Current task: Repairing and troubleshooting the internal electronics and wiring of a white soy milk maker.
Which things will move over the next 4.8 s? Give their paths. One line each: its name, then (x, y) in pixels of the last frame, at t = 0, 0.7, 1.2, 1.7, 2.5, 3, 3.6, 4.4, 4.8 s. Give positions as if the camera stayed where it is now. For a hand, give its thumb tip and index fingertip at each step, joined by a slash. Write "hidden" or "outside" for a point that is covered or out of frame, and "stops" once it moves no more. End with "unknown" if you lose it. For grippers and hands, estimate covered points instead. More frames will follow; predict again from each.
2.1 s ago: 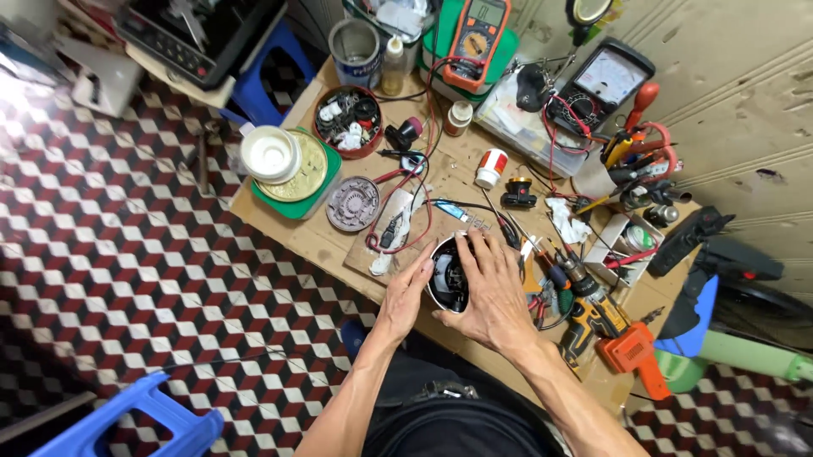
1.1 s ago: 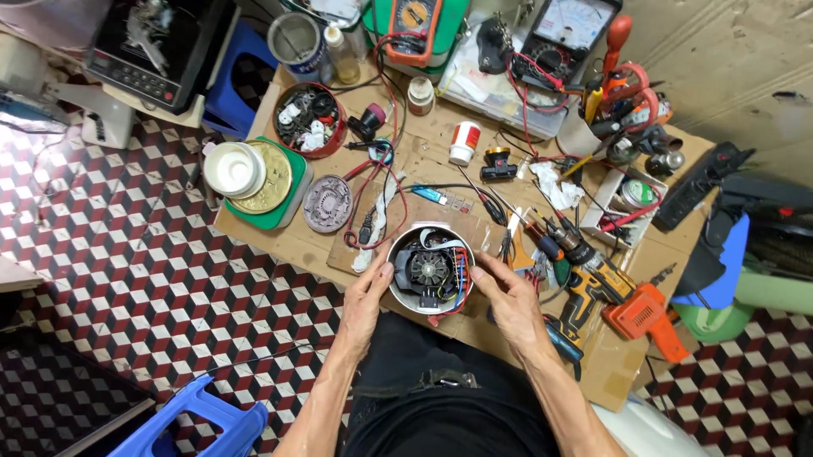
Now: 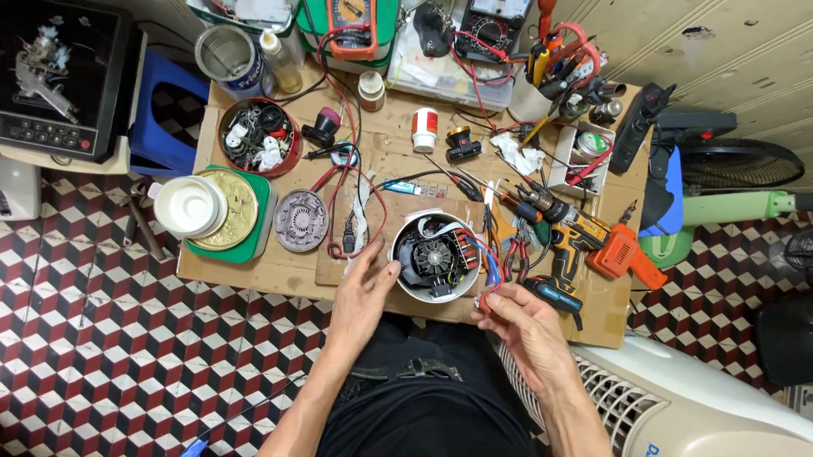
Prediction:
red wire with connector end: (490, 269) (460, 244) (468, 243) (452, 244) (440, 233) (460, 231) (481, 213) (485, 194) (473, 197)
left hand: (393, 268)/(379, 244) (426, 249)/(435, 243) (440, 250)/(450, 242) (435, 248)/(448, 240) (410, 235)/(422, 230) (445, 237)/(449, 225) (475, 226)/(475, 219) (485, 194)/(485, 200) (448, 187)/(445, 183)
right hand: (495, 296)/(491, 291) (484, 275)/(474, 278) (483, 264)/(483, 250) (458, 258)/(460, 246) (453, 247)/(452, 239) (476, 236)/(466, 232) (495, 228)/(483, 225) (494, 206)/(486, 206) (567, 215)/(556, 217)

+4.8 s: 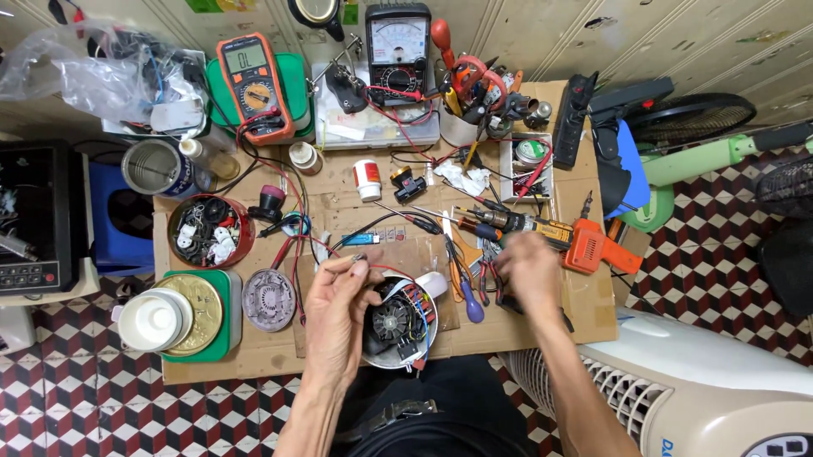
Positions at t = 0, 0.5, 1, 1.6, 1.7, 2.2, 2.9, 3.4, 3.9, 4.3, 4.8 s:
red and black long-nose pliers: (490, 270) (491, 265) (491, 260) (457, 302) (453, 301) (406, 328) (392, 330) (390, 332) (388, 330) (391, 327) (422, 316)
red wire with connector end: (389, 269) (383, 291) (386, 295) (402, 277) (400, 274) (387, 283) (386, 279) (390, 278) (390, 277) (389, 277) hidden
left hand: (359, 270)/(359, 263) (352, 285)/(350, 274) (355, 287)/(360, 279) (370, 276)/(377, 269) (371, 272)/(378, 267) (350, 285)/(370, 272) (346, 284)/(354, 275) (349, 282)/(361, 273) (352, 282)/(369, 267) (351, 279)/(370, 265) (366, 274)/(376, 259)
right hand: (510, 239)/(503, 242) (471, 273)/(485, 264) (480, 272)/(497, 267) (453, 319)/(434, 328) (450, 323)/(444, 339) (410, 342)/(397, 354) (398, 340)/(381, 356) (395, 341)/(386, 359) (394, 340)/(388, 360) (396, 336)/(393, 359) (432, 318)/(412, 343)

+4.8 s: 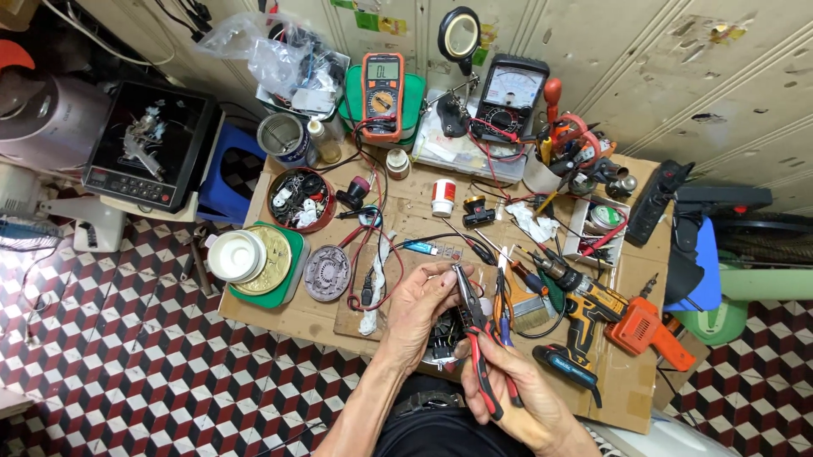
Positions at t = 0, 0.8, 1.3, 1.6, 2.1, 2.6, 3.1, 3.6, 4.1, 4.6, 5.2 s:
red and black long-nose pliers: (481, 331) (497, 340) (485, 340) (486, 343) (494, 357) (490, 354) (493, 353) (490, 352) (488, 351) (512, 363) (564, 293)
left hand: (446, 275)/(456, 266) (476, 282)/(473, 270) (477, 284)/(469, 278) (476, 285)/(469, 278) (477, 302)/(484, 284) (478, 298)/(482, 282) (479, 300)/(484, 279) (477, 299)/(484, 282) (477, 298)/(482, 281) (496, 307)/(499, 286) (494, 310)/(494, 293)
right hand: (489, 337)/(463, 353) (501, 356)/(470, 353) (494, 357)/(462, 359) (484, 356)/(462, 364) (493, 369)/(477, 389) (491, 366)/(472, 384) (491, 368)/(477, 387) (490, 365)/(476, 387) (486, 365)/(470, 386) (523, 378)/(503, 402) (530, 302)/(529, 295)

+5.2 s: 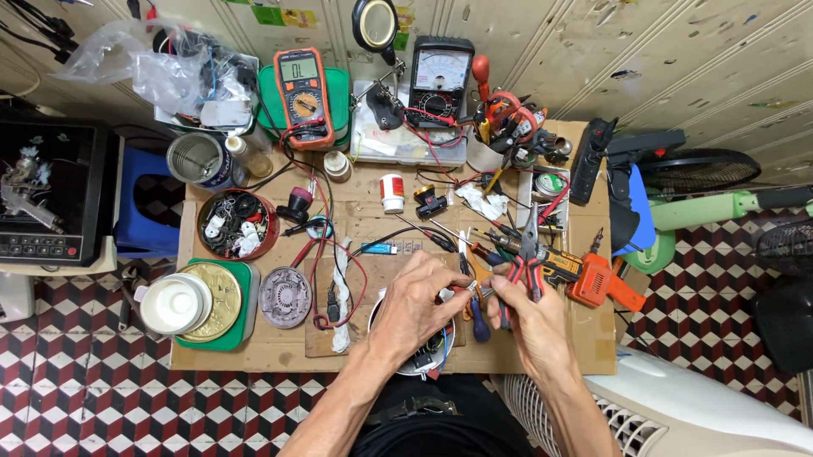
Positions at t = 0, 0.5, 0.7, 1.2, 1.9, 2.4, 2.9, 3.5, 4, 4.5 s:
red and black long-nose pliers: (527, 263) (510, 254) (507, 253) (504, 254) (507, 254) (505, 255) (464, 263) (516, 263) (479, 274) (476, 274)
left hand: (466, 296)/(463, 280) (465, 297)/(463, 280) (465, 298)/(462, 282) (463, 300)/(461, 282) (463, 296)/(459, 279) (455, 297)/(457, 274) (418, 308)/(424, 283) (379, 291)/(383, 273) (372, 287)/(371, 272) (385, 292)/(386, 281)
right hand: (498, 280)/(495, 271) (482, 279)/(485, 270) (481, 279)/(483, 270) (480, 280)/(481, 272) (482, 280)/(483, 268) (480, 281)/(480, 271) (442, 296)/(436, 286) (499, 284)/(495, 276) (477, 282)/(492, 284) (477, 259)/(470, 252)

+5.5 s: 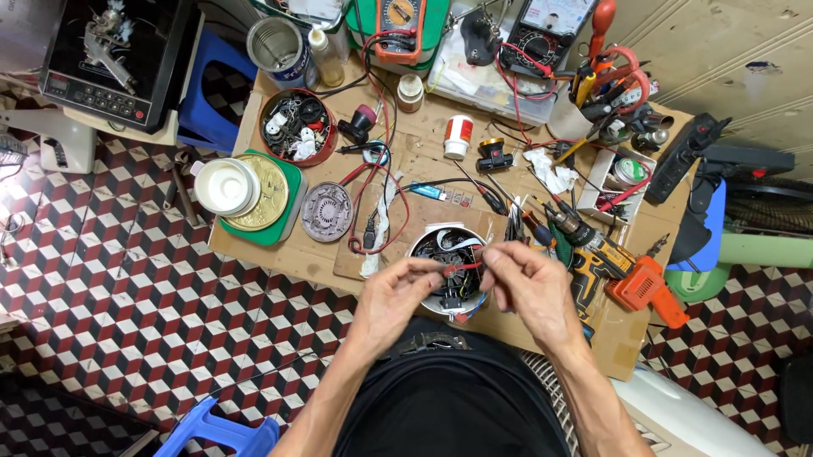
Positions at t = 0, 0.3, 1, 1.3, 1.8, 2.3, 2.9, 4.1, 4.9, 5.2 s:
red wire with connector end: (465, 265) (476, 287) (500, 268) (500, 266) (504, 256) (505, 253) (473, 294) (463, 291) (476, 293) (487, 285)
left hand: (435, 280)/(443, 270) (437, 288)/(440, 270) (469, 311)/(472, 292) (458, 307)/(464, 292) (450, 325)/(450, 306) (460, 321)/(461, 307) (474, 318)/(465, 306) (425, 311)/(437, 294) (428, 263)/(430, 252) (461, 258)/(474, 237)
right hand: (492, 255)/(479, 257) (508, 271)/(492, 272) (497, 299)/(487, 296) (498, 295)/(487, 297) (504, 286)/(497, 283) (521, 280)/(511, 284) (482, 291)/(475, 294) (443, 307)/(453, 299) (473, 308)/(475, 301) (484, 289)/(495, 290)

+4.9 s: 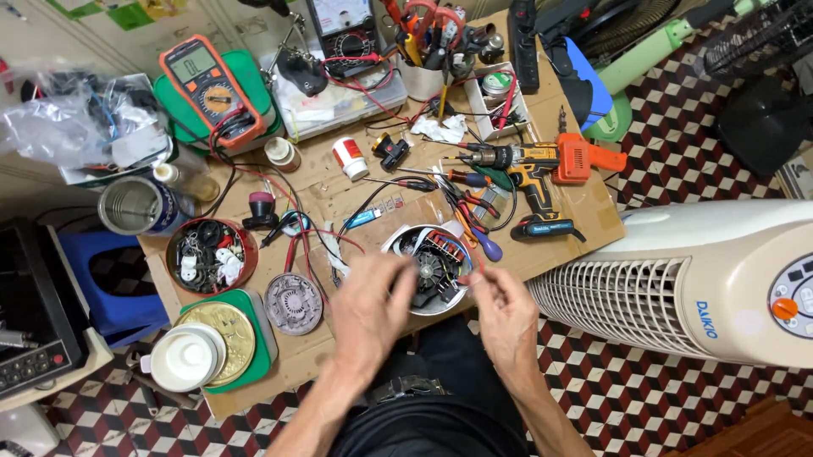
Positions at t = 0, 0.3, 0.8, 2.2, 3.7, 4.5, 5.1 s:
red wire with connector end: (467, 264) (470, 250) (477, 248) (464, 257) (447, 247) (459, 253) (461, 256)
left hand: (412, 272)/(406, 262) (434, 247)/(430, 223) (435, 235)/(426, 222) (444, 242)/(438, 217) (447, 298)/(438, 288) (457, 294)/(446, 288) (457, 296)/(447, 290)
right hand: (475, 277)/(472, 270) (470, 255)/(479, 250) (468, 254)/(470, 249) (474, 267)/(470, 262) (461, 274)/(447, 258) (474, 284)/(459, 269) (469, 286)/(454, 270)

